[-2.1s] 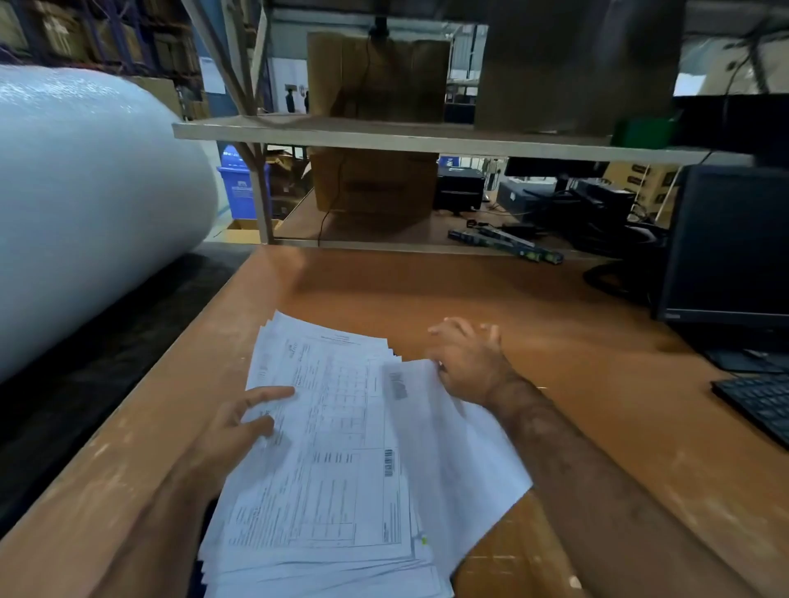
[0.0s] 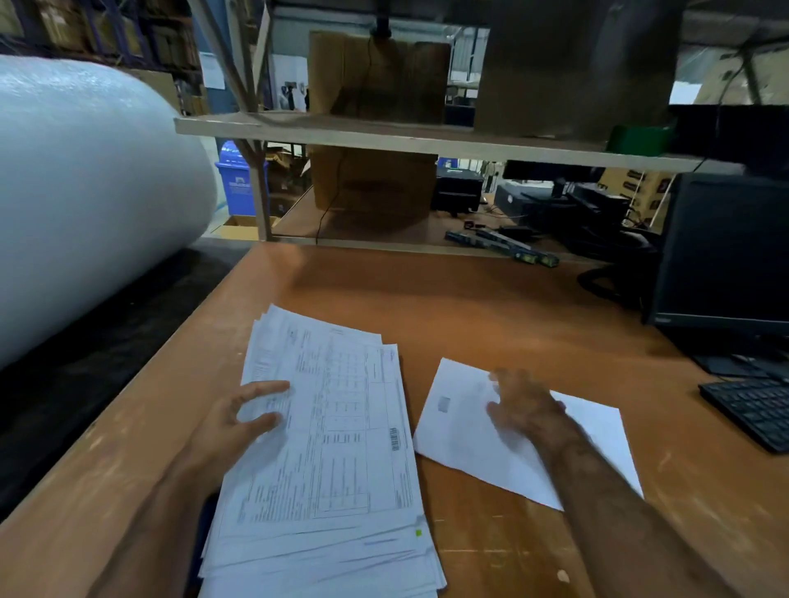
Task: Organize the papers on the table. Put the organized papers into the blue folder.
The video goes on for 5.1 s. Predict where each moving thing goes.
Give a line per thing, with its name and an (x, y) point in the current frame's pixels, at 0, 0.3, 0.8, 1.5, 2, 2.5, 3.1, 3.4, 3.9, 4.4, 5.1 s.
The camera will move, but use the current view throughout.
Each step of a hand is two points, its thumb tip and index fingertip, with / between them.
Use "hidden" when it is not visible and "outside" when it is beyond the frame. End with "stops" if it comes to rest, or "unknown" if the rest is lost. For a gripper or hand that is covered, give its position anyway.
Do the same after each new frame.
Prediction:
white sheet with QR code: (524, 438) (516, 415) (501, 403) (501, 403) (496, 401) (516, 449) (487, 443) (477, 352) (327, 425) hidden hidden
stack of printed papers: (327, 450) (327, 450) (327, 450) (343, 428) (319, 430) (319, 430) (319, 430) (319, 430) (324, 434) (390, 337) (503, 300)
left hand: (284, 415)/(293, 388) (283, 411)/(291, 387) (290, 418)/(286, 384) (269, 408)/(282, 377) (273, 412)/(288, 389) (276, 413)/(290, 390) (277, 414)/(293, 392) (276, 412)/(293, 388) (278, 406)/(284, 369) (328, 306)/(354, 298) (437, 319)/(469, 298)
right hand: (478, 401)/(495, 377) (452, 424)/(445, 400) (393, 395)/(411, 411) (423, 408)/(420, 418) (427, 409)/(441, 384) (458, 470)/(460, 445) (508, 400)/(501, 384) (506, 324)/(501, 296) (357, 429)/(374, 368) (444, 348)/(427, 314) (530, 339)/(519, 314)

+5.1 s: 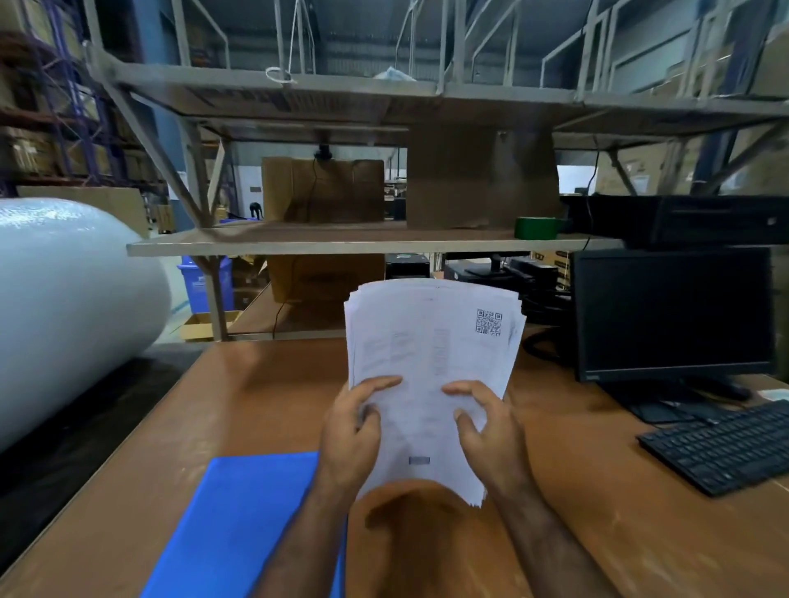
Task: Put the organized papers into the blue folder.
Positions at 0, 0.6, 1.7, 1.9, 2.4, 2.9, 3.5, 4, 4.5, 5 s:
stack of printed papers: (428, 382) (435, 394) (444, 384) (446, 387) (442, 393) (439, 402) (440, 404) (441, 405) (442, 407) (436, 395)
left hand: (372, 407)/(398, 384) (394, 460)/(407, 427) (414, 458)/(412, 396) (410, 470)/(413, 412) (406, 405)/(365, 368) (412, 403)/(403, 392) (413, 397)/(409, 397) (416, 397)/(412, 391) (415, 400)/(409, 394) (396, 422)/(386, 409)
right hand: (462, 415)/(446, 393) (483, 455)/(469, 429) (466, 447)/(482, 384) (466, 456)/(480, 391) (462, 474)/(479, 405) (428, 332)/(425, 288) (393, 340)/(387, 307) (457, 334)/(459, 309) (490, 371)/(512, 317) (475, 436)/(486, 414)

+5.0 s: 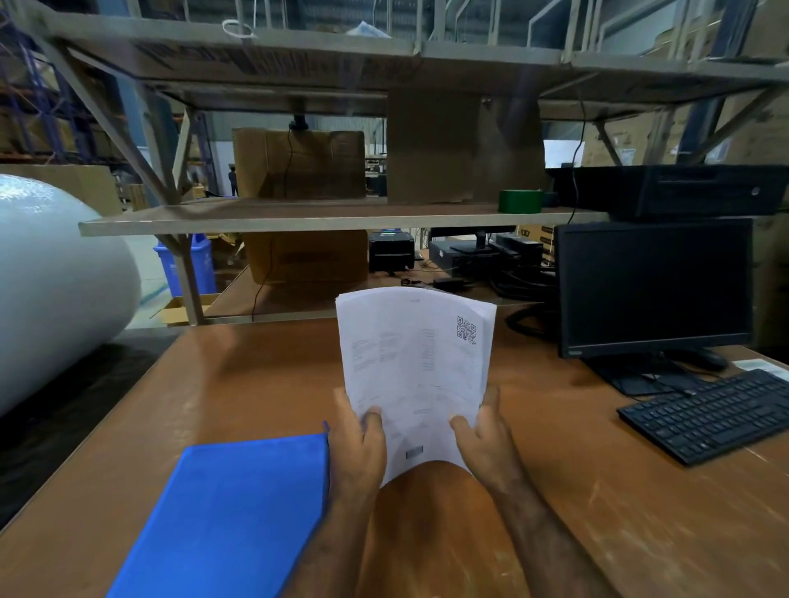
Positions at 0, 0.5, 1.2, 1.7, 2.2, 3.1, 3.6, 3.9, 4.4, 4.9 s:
stack of printed papers: (415, 376) (420, 369) (418, 420) (408, 444) (409, 434) (403, 459) (412, 390) (415, 378) (416, 394) (415, 440)
left hand: (374, 405)/(363, 392) (372, 427)/(362, 416) (372, 436)/(362, 399) (365, 467)/(341, 403) (368, 458)/(365, 401) (365, 460)/(357, 398) (387, 400)/(368, 343) (382, 421)/(397, 383) (366, 427)/(386, 386) (370, 465)/(374, 403)
right hand: (456, 416)/(468, 394) (457, 421)/(471, 412) (463, 435)/(465, 426) (441, 448)/(436, 408) (443, 436)/(443, 392) (441, 442)/(429, 414) (439, 399)/(443, 359) (443, 405)/(453, 363) (452, 402)/(447, 366) (451, 436)/(444, 397)

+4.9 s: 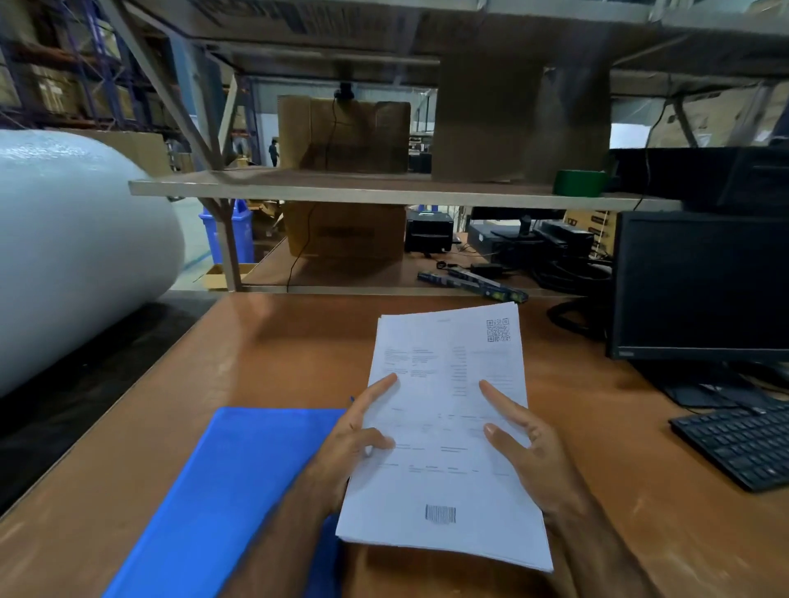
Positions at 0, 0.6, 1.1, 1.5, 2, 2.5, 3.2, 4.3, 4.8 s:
stack of printed papers: (445, 429) (466, 419) (485, 399) (481, 411) (466, 417) (477, 422) (494, 411) (438, 452) (423, 450)
blue zip folder: (249, 506) (236, 539) (229, 532) (264, 444) (265, 447) (292, 454) (301, 455) (302, 451) (304, 447)
left hand: (397, 450)/(404, 386) (337, 464)/(321, 440) (323, 465)/(323, 468) (344, 429)/(341, 429) (323, 425)/(320, 432) (351, 444)/(339, 443) (337, 430)/(343, 436) (364, 440)/(369, 440) (367, 429)/(370, 385)
right hand: (484, 429)/(480, 388) (489, 432)/(491, 402) (504, 422)/(520, 392) (494, 428)/(508, 400) (478, 439)/(490, 409) (486, 438)/(502, 407) (509, 432)/(529, 404) (457, 453)/(469, 418) (433, 450)/(449, 413)

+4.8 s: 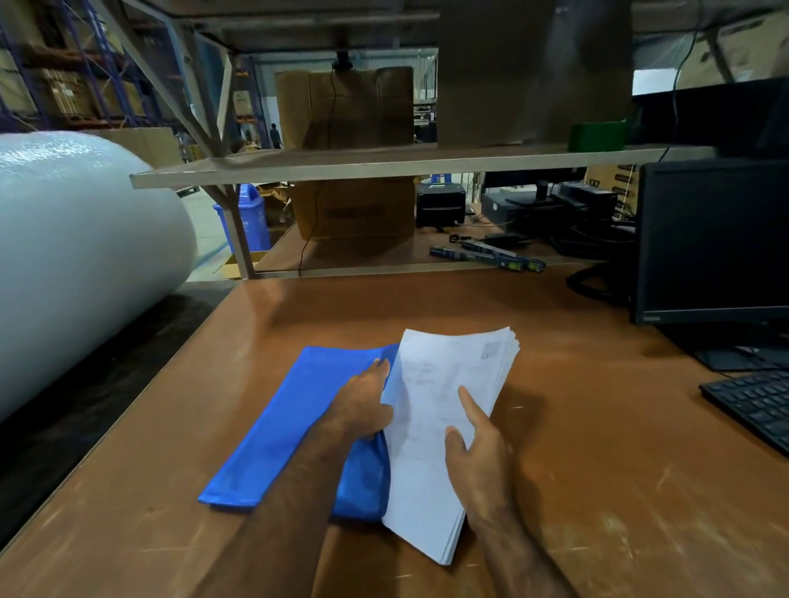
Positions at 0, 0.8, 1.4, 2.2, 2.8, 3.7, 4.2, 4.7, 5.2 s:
stack of printed papers: (438, 425) (436, 429) (434, 427) (432, 425) (423, 443) (413, 448) (396, 457) (387, 375) (353, 368)
blue zip folder: (314, 428) (313, 434) (308, 430) (303, 432) (292, 448) (317, 429) (294, 450) (336, 441) (317, 453)
left hand: (381, 407)/(383, 363) (384, 406)/(391, 374) (383, 391)/(386, 341) (384, 380)/(393, 325) (365, 380)/(372, 371) (396, 397)/(413, 357) (380, 418)/(398, 392) (343, 337)/(357, 304) (311, 347)/(310, 313)
right hand: (448, 425)/(463, 387) (464, 399)/(457, 366) (457, 398)/(445, 375) (468, 378)/(440, 342) (467, 396)/(437, 366) (430, 385)/(441, 356) (420, 410)/(417, 384) (361, 318)/(365, 313) (359, 345)/(354, 341)

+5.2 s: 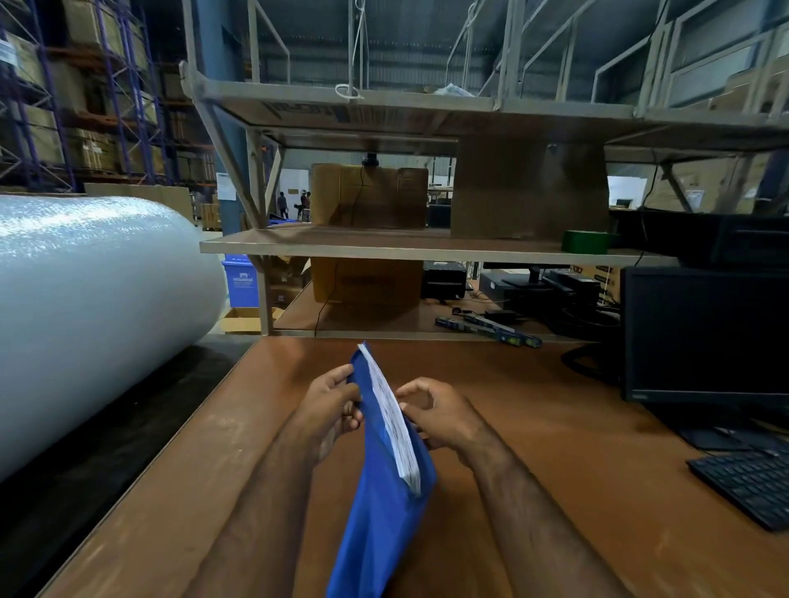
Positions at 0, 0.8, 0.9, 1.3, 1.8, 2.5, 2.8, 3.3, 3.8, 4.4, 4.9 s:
stack of printed papers: (392, 422) (395, 382) (395, 380) hidden hidden hidden hidden hidden hidden hidden hidden
blue zip folder: (382, 487) (406, 444) (402, 444) (410, 475) (401, 505) (407, 437) (407, 437) (407, 437) (407, 437) (407, 437) (411, 444)
left hand: (359, 400)/(354, 370) (366, 363)/(366, 330) (368, 364)/(364, 328) (419, 391)/(426, 366) (430, 482)/(418, 456) (435, 433)/(433, 411) (437, 425)/(433, 407) (436, 423)/(439, 409) (439, 435)/(442, 420) (442, 435)/(444, 419) (409, 448)/(399, 436)
right hand: (400, 401)/(395, 397) (417, 355)/(401, 361) (413, 357)/(402, 364) (448, 416)/(434, 417) (455, 488)/(451, 465) (435, 409)/(439, 404) (446, 406)/(441, 406) (452, 432)/(448, 426) (472, 460)/(462, 455) (478, 501)/(471, 492) (429, 453)/(430, 443)

